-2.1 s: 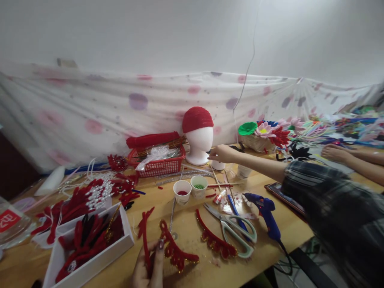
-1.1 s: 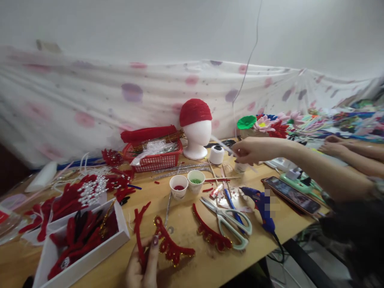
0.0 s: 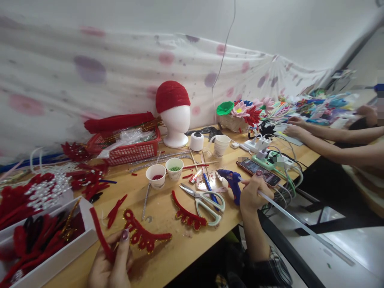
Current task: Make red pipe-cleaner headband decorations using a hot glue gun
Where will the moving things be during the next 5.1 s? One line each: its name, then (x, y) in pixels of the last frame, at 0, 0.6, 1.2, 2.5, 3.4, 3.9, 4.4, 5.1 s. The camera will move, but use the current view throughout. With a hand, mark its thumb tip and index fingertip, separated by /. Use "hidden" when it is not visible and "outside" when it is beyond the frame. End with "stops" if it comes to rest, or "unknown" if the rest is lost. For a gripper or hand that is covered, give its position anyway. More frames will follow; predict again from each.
blue hot glue gun: (232, 181) (229, 179) (229, 178) (186, 218) (190, 229) (189, 223) (192, 231) (213, 194)
long translucent glue stick: (303, 226) (289, 186) (292, 206) (226, 226) (228, 235) (226, 231) (229, 236) (244, 237)
red pipe-cleaner strip: (102, 237) (105, 237) (105, 236) (116, 231) stops
left hand: (133, 235)/(122, 234) (133, 235)/(124, 233) (129, 232)/(125, 234) (130, 230)/(135, 232) stops
right hand: (258, 173)/(242, 182) (236, 164)/(238, 169) (218, 180)/(216, 185) (163, 227)/(174, 238) (169, 239)/(172, 232) (168, 231)/(181, 239) (168, 241)/(183, 247) (194, 198)/(200, 200)

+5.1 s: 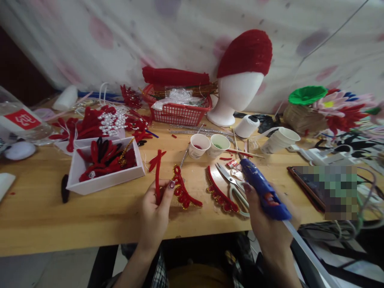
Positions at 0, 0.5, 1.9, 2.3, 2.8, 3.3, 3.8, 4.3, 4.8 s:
blue hot glue gun: (264, 190) (243, 205) (227, 218) (228, 215) (229, 217) (239, 220) (273, 209) (229, 216) (230, 218)
long translucent glue stick: (312, 256) (323, 254) (301, 255) (299, 250) (300, 248) (315, 258) (323, 279) (317, 265) (316, 262)
right hand: (245, 185)/(247, 189) (229, 202)/(224, 210) (214, 217)/(221, 230) (214, 213)/(220, 225) (215, 217)/(224, 231) (224, 221)/(231, 227) (251, 204)/(255, 205) (214, 217)/(220, 228) (215, 219)/(223, 230)

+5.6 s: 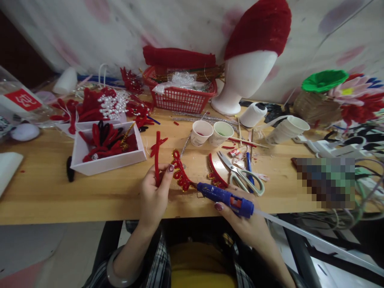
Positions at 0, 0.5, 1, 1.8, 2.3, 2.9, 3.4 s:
long translucent glue stick: (312, 239) (311, 235) (312, 235) (313, 229) (315, 231) (315, 234) (315, 235)
right hand: (213, 199)/(217, 208) (212, 200)/(220, 210) (213, 200)/(219, 210) (217, 200)/(226, 210) stops

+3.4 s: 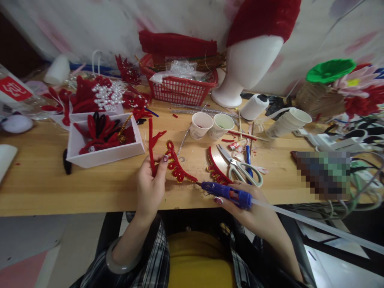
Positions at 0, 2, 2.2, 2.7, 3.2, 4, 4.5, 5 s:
blue hot glue gun: (228, 194) (288, 167) stops
red pipe-cleaner strip: (151, 147) (183, 143) (223, 138) (186, 157) (183, 161) (170, 171) (167, 173) (166, 174)
red and gold looped decoration: (176, 166) (176, 166) (176, 166) (176, 166) (176, 166) (159, 175) stops
right hand: (215, 196)/(224, 204) (186, 141)/(175, 142) (223, 149)/(225, 145) (195, 162)/(189, 162) (192, 164)/(184, 163) (183, 175)/(176, 174) (179, 179)/(174, 178) (178, 177)/(175, 180)

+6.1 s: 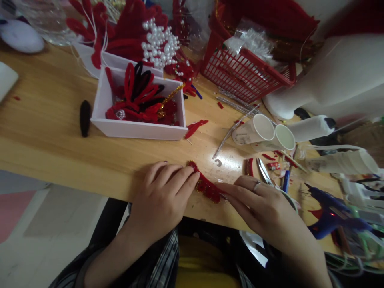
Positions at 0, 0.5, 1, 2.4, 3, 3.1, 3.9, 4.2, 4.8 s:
red pipe-cleaner strip: (206, 181) (206, 181) (207, 181) (209, 183) (211, 184) (211, 184) (216, 188) stops
left hand: (189, 184)/(200, 174) (188, 184)/(199, 174) (188, 186)/(202, 177) (198, 185)/(203, 185) (194, 185)/(196, 172) (194, 186)/(196, 172) (195, 185)/(199, 171) (196, 185)/(198, 171) (205, 201)/(220, 195)
right hand: (230, 194)/(217, 187) (231, 197)/(218, 191) (231, 198)/(218, 191) (252, 197)/(225, 193) (254, 196)/(227, 194) (253, 196)/(226, 193) (263, 208)/(241, 199) (263, 209)/(239, 199) (257, 206)/(238, 199)

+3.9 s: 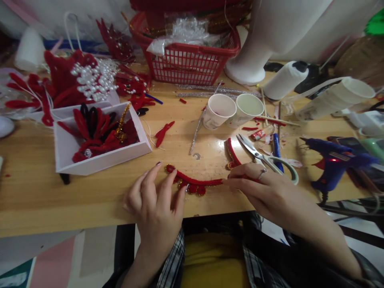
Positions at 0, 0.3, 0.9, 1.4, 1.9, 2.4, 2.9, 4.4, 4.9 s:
left hand: (179, 186)/(176, 173) (180, 186)/(175, 173) (193, 197)/(202, 187) (192, 193)/(198, 184) (192, 193)/(198, 185) (194, 195)/(200, 187) (203, 200)/(205, 187) (214, 208)/(209, 204) (202, 203)/(204, 212)
right hand: (248, 184)/(224, 184) (249, 184)/(222, 184) (241, 184)/(221, 184) (236, 186)/(220, 184) (241, 181)/(227, 181) (241, 182)/(226, 183) (242, 182)/(227, 184) stops

